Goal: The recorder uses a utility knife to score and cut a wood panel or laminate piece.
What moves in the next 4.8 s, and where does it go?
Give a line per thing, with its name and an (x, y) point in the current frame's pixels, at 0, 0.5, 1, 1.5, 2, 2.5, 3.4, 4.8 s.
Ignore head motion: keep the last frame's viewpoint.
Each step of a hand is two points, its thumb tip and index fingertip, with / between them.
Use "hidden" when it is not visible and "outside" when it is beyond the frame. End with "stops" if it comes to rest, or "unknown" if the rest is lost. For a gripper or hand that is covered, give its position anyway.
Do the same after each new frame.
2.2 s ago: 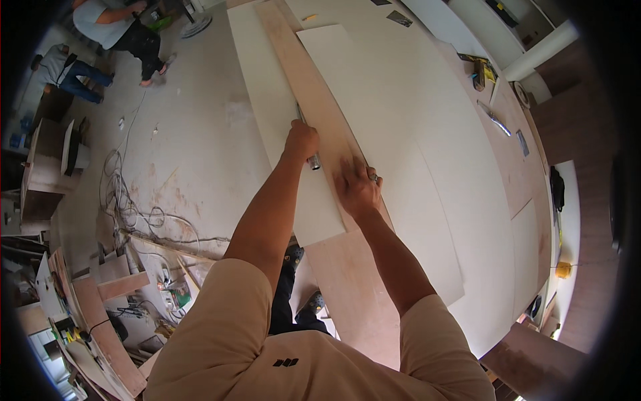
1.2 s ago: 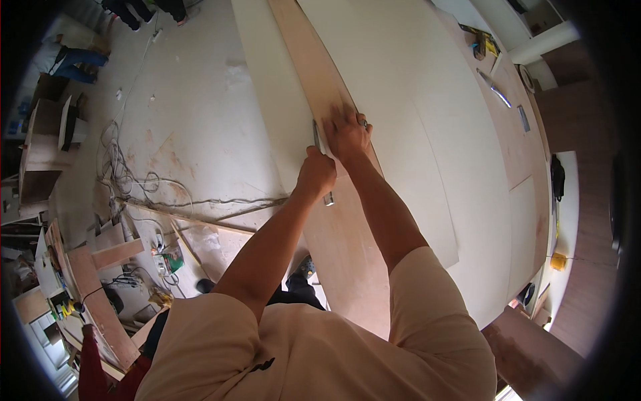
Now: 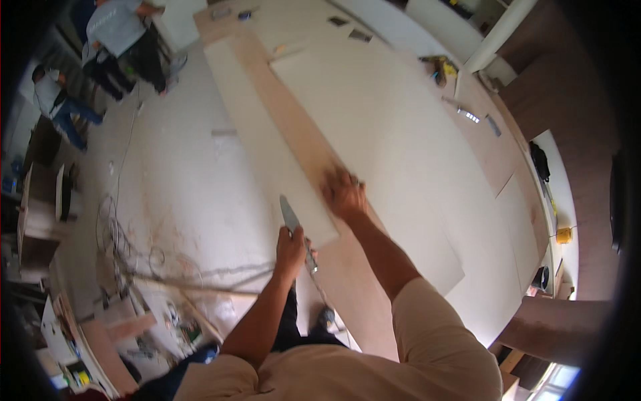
silver utility knife: (297, 233) (293, 220) (268, 239) (223, 214) (188, 162) (196, 106) (261, 102) (337, 217)
long plywood straightedge strip: (289, 118) (280, 108) (282, 106) (278, 103) (280, 100) (290, 126) (305, 138) (317, 144)
left hand: (303, 229)/(301, 233) (304, 234)/(295, 229) (279, 253)/(271, 249) (227, 228)/(223, 223) (190, 170)/(190, 168) (191, 113)/(191, 112) (247, 98)/(256, 103) (329, 216)/(337, 208)
right hand: (325, 188)/(329, 172) (327, 192)/(330, 177) (324, 189)/(328, 174) (332, 199)/(333, 182) (341, 202)/(342, 185) (327, 200)/(330, 188) (275, 87)/(286, 89) (285, 83)/(299, 85)

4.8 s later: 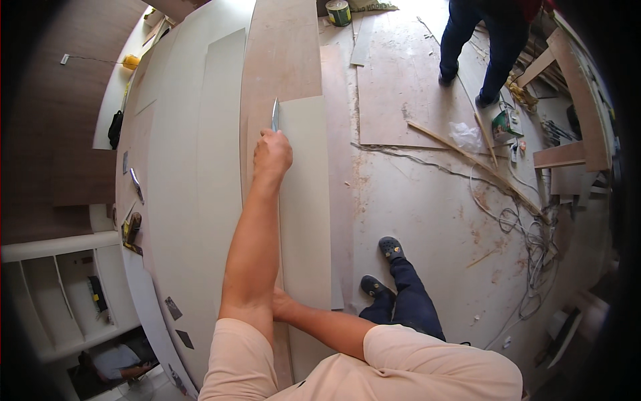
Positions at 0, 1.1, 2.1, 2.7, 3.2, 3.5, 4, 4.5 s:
silver utility knife: (274, 128) (275, 159) (269, 183) (274, 215) (279, 241) (275, 237) (277, 243) (274, 245)
long plywood straightedge strip: (258, 219) (255, 217) (251, 233) (254, 240) (262, 247) (260, 256) (260, 249) (261, 245)
left hand: (280, 131)/(271, 140) (281, 167)/(271, 176) (279, 193)/(267, 196) (284, 224)/(273, 230) (284, 249)/(273, 253) (282, 246)/(271, 251) (283, 255)/(273, 258) (281, 254)/(269, 257)
right hand: (249, 305)/(237, 292) (246, 309)/(240, 288) (247, 356)/(241, 337) (251, 349)/(245, 331) (254, 347)/(248, 326) (251, 374)/(244, 354) stops

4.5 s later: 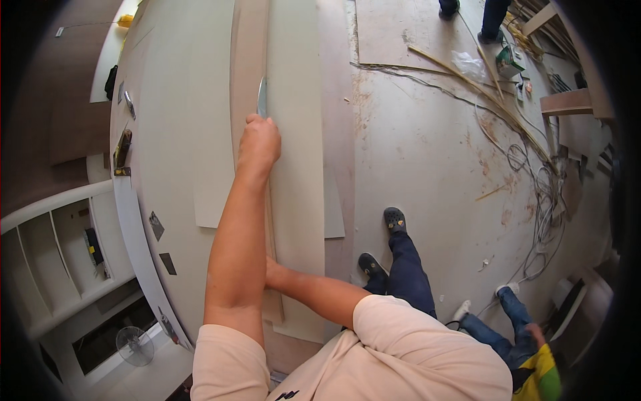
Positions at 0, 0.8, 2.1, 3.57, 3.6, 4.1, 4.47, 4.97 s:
silver utility knife: (261, 110) (260, 109) (240, 272) (264, 102) (265, 103) (261, 107) (263, 119) (270, 201)
long plywood straightedge strip: (246, 108) (243, 119) (263, 177) (246, 109) (247, 109) (246, 101) (249, 112) (256, 158)
left hand: (269, 119)/(256, 128) (270, 118)/(258, 127) (247, 286)/(250, 287) (267, 120)/(257, 119) (267, 120)/(257, 120) (268, 118)/(256, 124) (270, 129)/(259, 136) (277, 210)/(265, 214)
right hand: (226, 280)/(220, 255) (242, 270)/(228, 265) (242, 273)/(239, 267) (237, 289)/(228, 271) (237, 288)/(228, 271) (243, 280)/(230, 275) (239, 289)/(227, 270) (244, 272)/(246, 270)

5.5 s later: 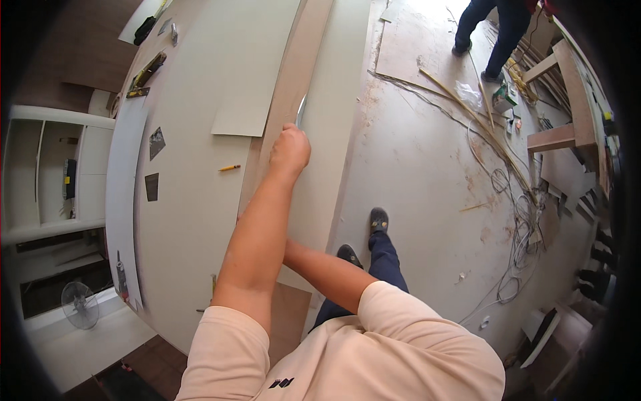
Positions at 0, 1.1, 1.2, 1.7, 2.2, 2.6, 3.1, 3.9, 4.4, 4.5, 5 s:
silver utility knife: (298, 121) (288, 176) (292, 174) (288, 179) (283, 214) (281, 221) (294, 164) (277, 245) (278, 245) (280, 238) (273, 284)
long plywood straightedge strip: (291, 87) (287, 108) (290, 109) (293, 94) (290, 108) (289, 97) (293, 95) (288, 113) (289, 118) stops
left hand: (300, 134)/(285, 137) (294, 183)/(280, 187) (297, 182)/(283, 186) (295, 188)/(283, 191) (291, 221)/(278, 226) (289, 228)/(277, 234) (299, 171)/(287, 175) (283, 253)/(270, 257) (286, 253)/(273, 256) (286, 250)/(273, 254) (280, 284)/(268, 288)
right hand: (246, 219)/(244, 217) (302, 248)/(296, 243) (315, 190)/(315, 186) (268, 159)/(263, 116) (275, 162)/(263, 115) (275, 159)/(262, 116) (278, 154)/(263, 118) (283, 159)/(263, 115) stops

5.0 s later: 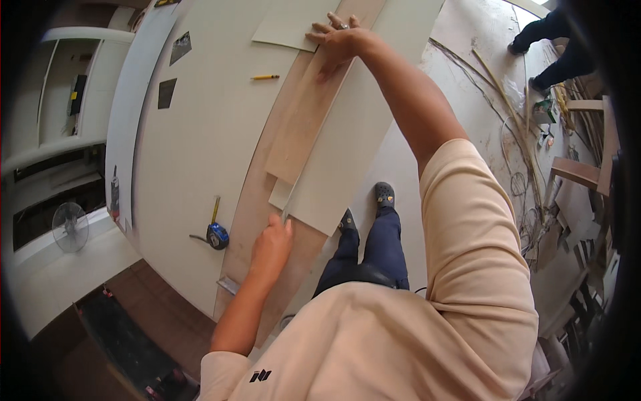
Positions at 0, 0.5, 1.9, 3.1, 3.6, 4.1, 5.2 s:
silver utility knife: (283, 219) (256, 245) (226, 177) stops
long plywood straightedge strip: (335, 43) (339, 53) (336, 53) (324, 71) (332, 60) (344, 43) (346, 39)
left hand: (290, 220)/(276, 223) (265, 256)/(252, 252) (296, 187)/(265, 163) (284, 215)/(250, 200) (284, 214)/(251, 200) (281, 224)/(250, 206) (280, 228)/(248, 210)
right hand: (326, 81)/(310, 34) (329, 81)/(311, 35) (360, 55)/(320, 36) (347, 84)/(309, 63) (347, 88)/(311, 68) (369, 36)/(339, 11) (374, 32)/(342, 11)

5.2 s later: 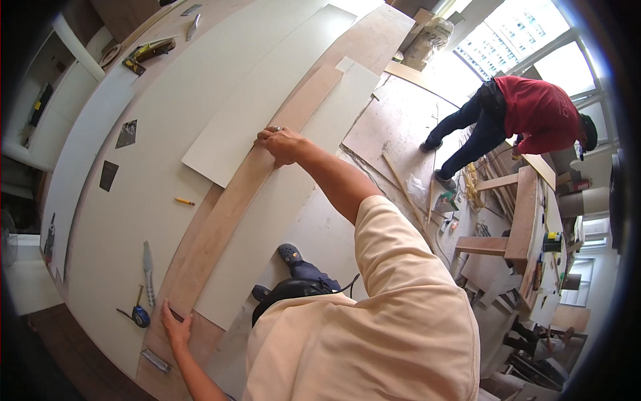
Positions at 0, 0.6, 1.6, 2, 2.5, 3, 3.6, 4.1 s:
long plywood straightedge strip: (252, 172) (252, 171) (247, 183) (233, 201) (233, 204) (233, 204) (233, 203) (250, 182)
left hand: (190, 318)/(165, 300) (190, 319)/(165, 301) (191, 313)/(167, 298) (192, 313)/(167, 297) (193, 312)/(168, 296) (193, 312)/(168, 296) (193, 307)/(167, 293) (195, 281)/(179, 285)
right hand: (277, 167)/(256, 143) (277, 167)/(255, 144) (279, 164)/(259, 141) stops

